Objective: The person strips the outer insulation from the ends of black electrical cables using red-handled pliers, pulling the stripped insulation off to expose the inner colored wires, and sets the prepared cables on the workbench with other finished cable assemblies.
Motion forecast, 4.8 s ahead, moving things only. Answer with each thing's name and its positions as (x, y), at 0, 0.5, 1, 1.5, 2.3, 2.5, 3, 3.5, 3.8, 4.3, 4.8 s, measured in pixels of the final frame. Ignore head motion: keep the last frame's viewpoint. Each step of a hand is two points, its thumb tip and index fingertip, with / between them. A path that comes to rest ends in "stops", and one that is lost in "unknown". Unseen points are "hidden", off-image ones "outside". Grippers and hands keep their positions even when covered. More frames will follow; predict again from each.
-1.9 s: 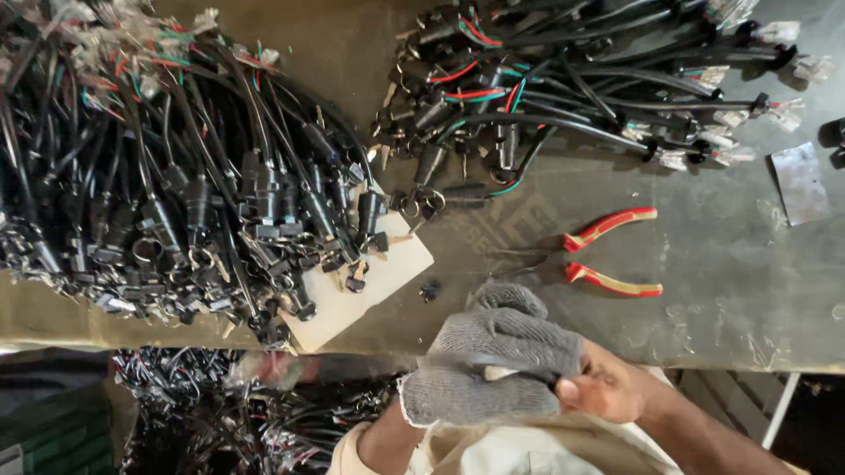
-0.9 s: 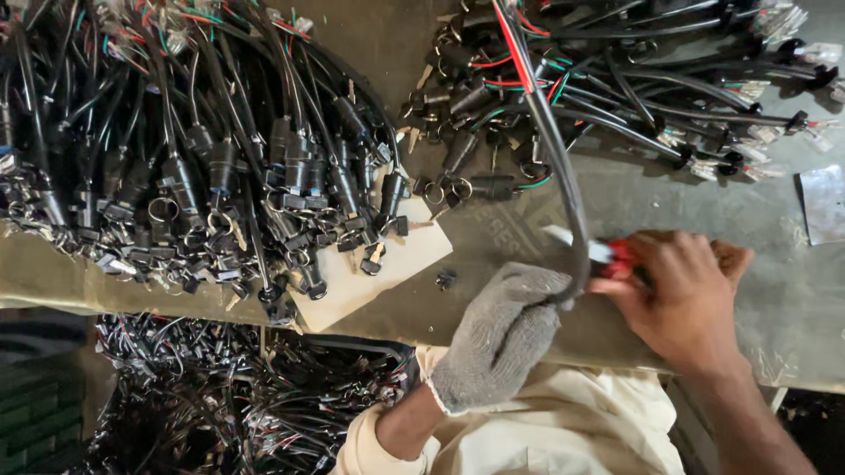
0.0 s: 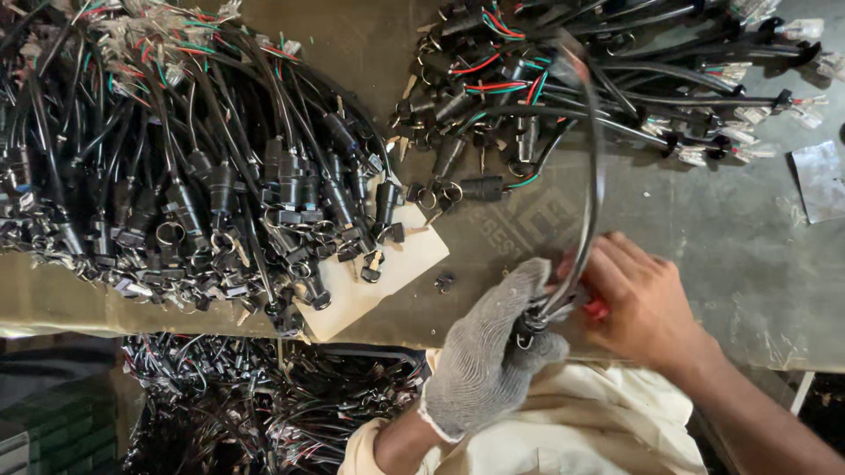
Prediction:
red and yellow pliers: (589, 301) (591, 314) (577, 328) (564, 300) (587, 246) stops
black cable with key switch: (589, 237) (598, 236) (616, 213) (634, 305) (267, 135) (257, 92) stops
black cable with key switch: (547, 111) (547, 111) (547, 111) (547, 111) (547, 111) (550, 111) (618, 253) (530, 375) (514, 349) (633, 415) (686, 405)
left hand: (558, 351)/(529, 273) (547, 328)/(528, 280) (550, 329)/(526, 268) (566, 394)/(576, 306) (312, 223)/(222, 174) (410, 238)/(344, 179) (567, 375)/(567, 332) (548, 307)/(565, 313) (434, 327)/(467, 312) (625, 439)/(605, 355) (622, 433)/(619, 427)
right hand: (578, 307)/(586, 274) (580, 312)/(593, 287) (564, 334)/(582, 307) (529, 318)/(563, 298) (565, 221)/(587, 159) (563, 126)/(564, 93) (706, 192)/(718, 172) (578, 422)/(548, 422) (539, 374)/(548, 361) outside/(623, 396) outside/(816, 339)

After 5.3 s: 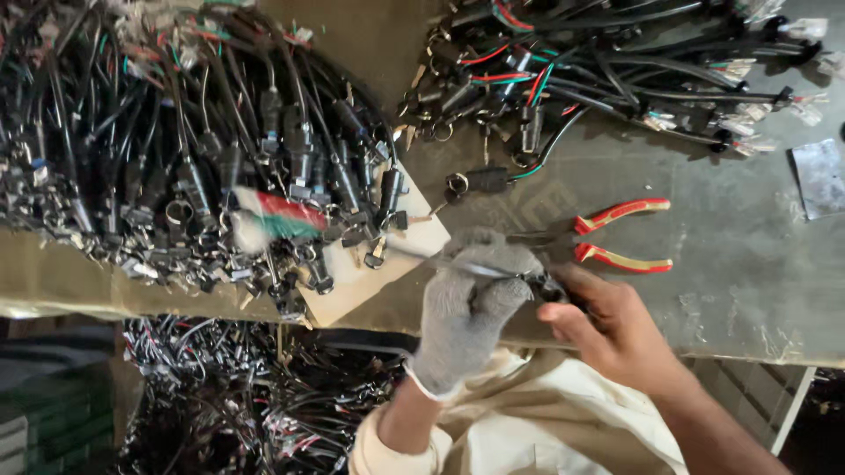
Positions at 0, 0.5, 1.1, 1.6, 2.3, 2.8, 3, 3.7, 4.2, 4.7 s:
red and yellow pliers: (589, 239) (589, 239) (589, 239) (589, 239) (589, 239) (642, 234) (634, 279) (592, 296) (591, 307) (581, 318)
black cable with key switch: (462, 268) (455, 296) (474, 257) (491, 280) (513, 202) (567, 190) (617, 224) (595, 242) (605, 217) (627, 207)
left hand: (530, 288)/(521, 261) (551, 312)/(533, 285) (544, 292)/(543, 262) (564, 349)/(574, 304) (541, 281)/(558, 244) (526, 296)/(541, 270) (551, 320)/(579, 292) (549, 349)/(528, 262) (559, 325)/(533, 262) (552, 322)/(533, 260)
right hand: (561, 315)/(559, 304) (567, 301)/(559, 269) (565, 299)/(553, 296) (563, 335)/(567, 333) (544, 329)/(568, 266) (617, 269)/(634, 228) (608, 295)/(602, 277) (574, 299)/(576, 267) (556, 311)/(586, 277) (561, 327)/(581, 294)

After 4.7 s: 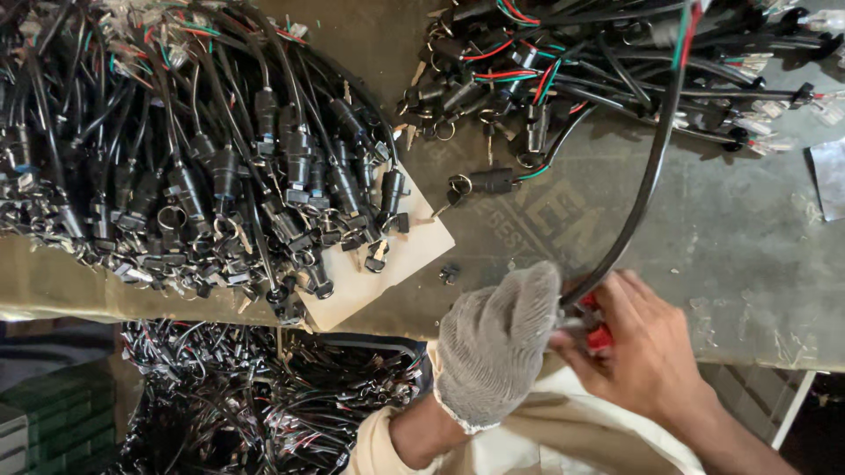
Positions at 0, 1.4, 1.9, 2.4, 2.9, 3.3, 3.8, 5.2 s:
red and yellow pliers: (590, 325) (607, 244) stops
black cable with key switch: (639, 211) (269, 77) stops
black cable with key switch: hidden outside (637, 212) (601, 251) (496, 326) (601, 348) (649, 372) (469, 286)
left hand: (561, 330)/(543, 270) (476, 254)/(430, 180) (539, 322)/(571, 262) (503, 281)/(492, 242) (393, 305)/(434, 288) (520, 320)/(543, 311) (609, 366)/(602, 345) (558, 305)/(534, 270)
right hand: (568, 332)/(589, 298) outside (656, 222)/(620, 216) (608, 297)/(577, 298) (506, 353)/(521, 343) (585, 353)/(607, 298) outside/(825, 251) (558, 309)/(572, 265)

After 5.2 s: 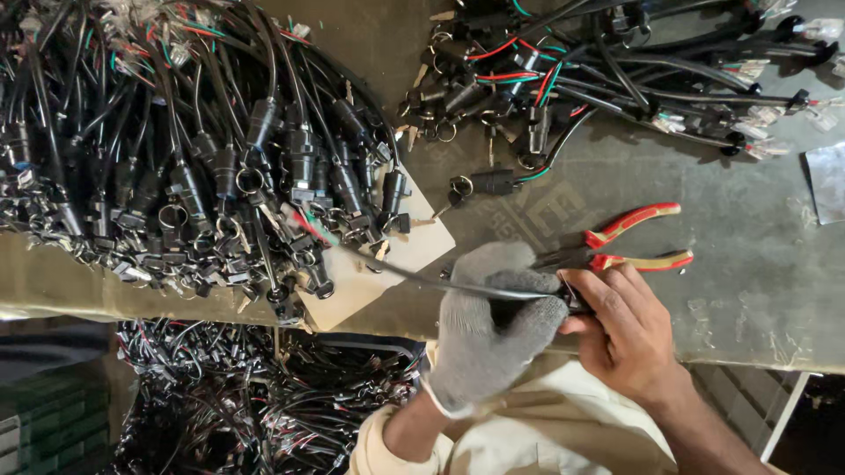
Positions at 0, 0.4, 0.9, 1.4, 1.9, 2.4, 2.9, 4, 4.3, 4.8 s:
red and yellow pliers: (603, 251) (603, 251) (603, 251) (603, 251) (599, 252) (610, 302) (595, 302) (583, 314) (581, 306) (576, 259)
black cable with key switch: (469, 289) (469, 257) (476, 261) (494, 255) (491, 185) (614, 232) (623, 258) (605, 223) (649, 307) (484, 198)
left hand: (558, 310)/(534, 274) (547, 306)/(525, 254) (555, 333)/(567, 286) (559, 320)/(563, 316) (505, 291)/(516, 261) (540, 334)/(563, 290) (553, 363)/(551, 271) (543, 331)/(523, 259) (556, 381)/(582, 305) (469, 283)/(424, 209)
right hand: (557, 313)/(572, 269) (560, 294)/(554, 296) (549, 318)/(561, 327) (548, 320)/(532, 282) (571, 306)/(585, 226) (584, 320)/(597, 305) (577, 305)/(581, 279) (564, 316)/(580, 298) (536, 317)/(563, 292) (542, 278)/(588, 235)

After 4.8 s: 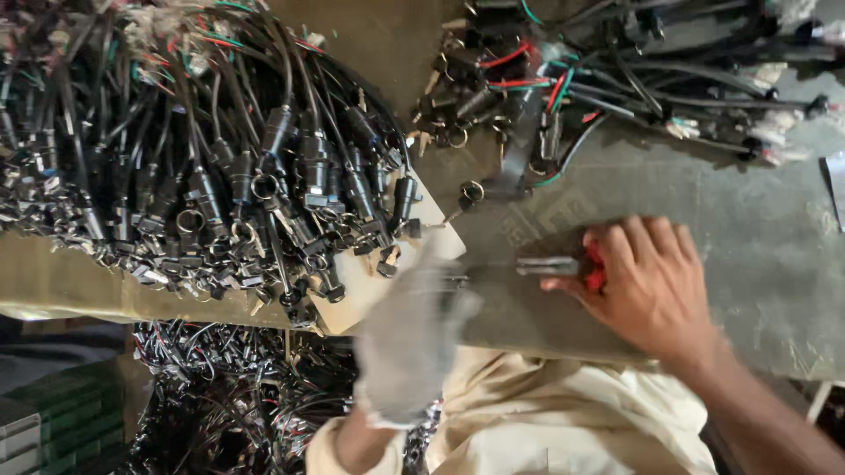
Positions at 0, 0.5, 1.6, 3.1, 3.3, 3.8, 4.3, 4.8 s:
red and yellow pliers: (589, 267) (616, 263) stops
black cable with key switch: (495, 205) (284, 82) hidden hidden hidden hidden hidden hidden
black cable with key switch: hidden outside (503, 360) (536, 219) (464, 276) (472, 325) (481, 303) (484, 279)
left hand: (480, 289)/(435, 215) (483, 246)/(469, 180) (573, 333)/(580, 324) (535, 300)/(552, 275) (536, 303)/(529, 278) (564, 330)/(535, 295) (570, 330)/(547, 280) (574, 339)/(578, 289)
right hand: (554, 284)/(601, 242) (577, 40)/(552, 25) (559, 424)/(532, 419) (617, 276)/(566, 224) (548, 328)/(550, 283) (586, 318)/(570, 281) (580, 325)/(566, 288) (574, 316)/(564, 316)

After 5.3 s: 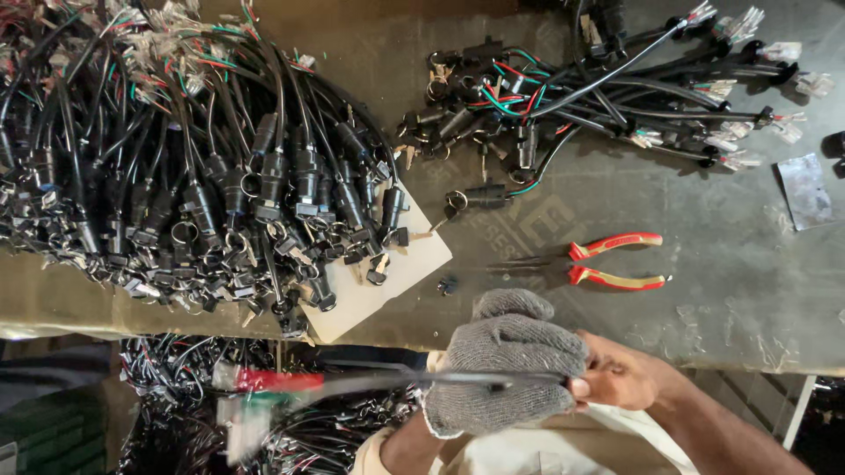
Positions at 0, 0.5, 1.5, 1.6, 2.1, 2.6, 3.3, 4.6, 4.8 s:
red and yellow pliers: (585, 263) (585, 263) (577, 306) (581, 306) (568, 306) (581, 308) (570, 308) (571, 242) (571, 242)
black cable with key switch: (456, 379) (490, 213) (616, 252) (613, 261) (559, 220) (583, 222) (637, 309) hidden hidden
black cable with key switch: (597, 83) (597, 83) (597, 83) (597, 83) (597, 83) (597, 83) (597, 83) (589, 220) (581, 274)
left hand: (561, 403)/(564, 373) (527, 306)/(539, 266) (533, 326)/(536, 273) (523, 327)/(524, 266) (543, 341)/(515, 273) (529, 316)/(519, 268) (552, 378)/(573, 304) (531, 333)/(530, 265) (582, 374)/(583, 358)
right hand: (569, 389)/(549, 385) (540, 326)/(557, 273) (565, 316)/(572, 281) (576, 307)/(578, 283) (547, 324)/(563, 288) (581, 314)/(588, 298) (535, 326)/(560, 299) (588, 258)/(561, 259) (618, 257)/(584, 232)

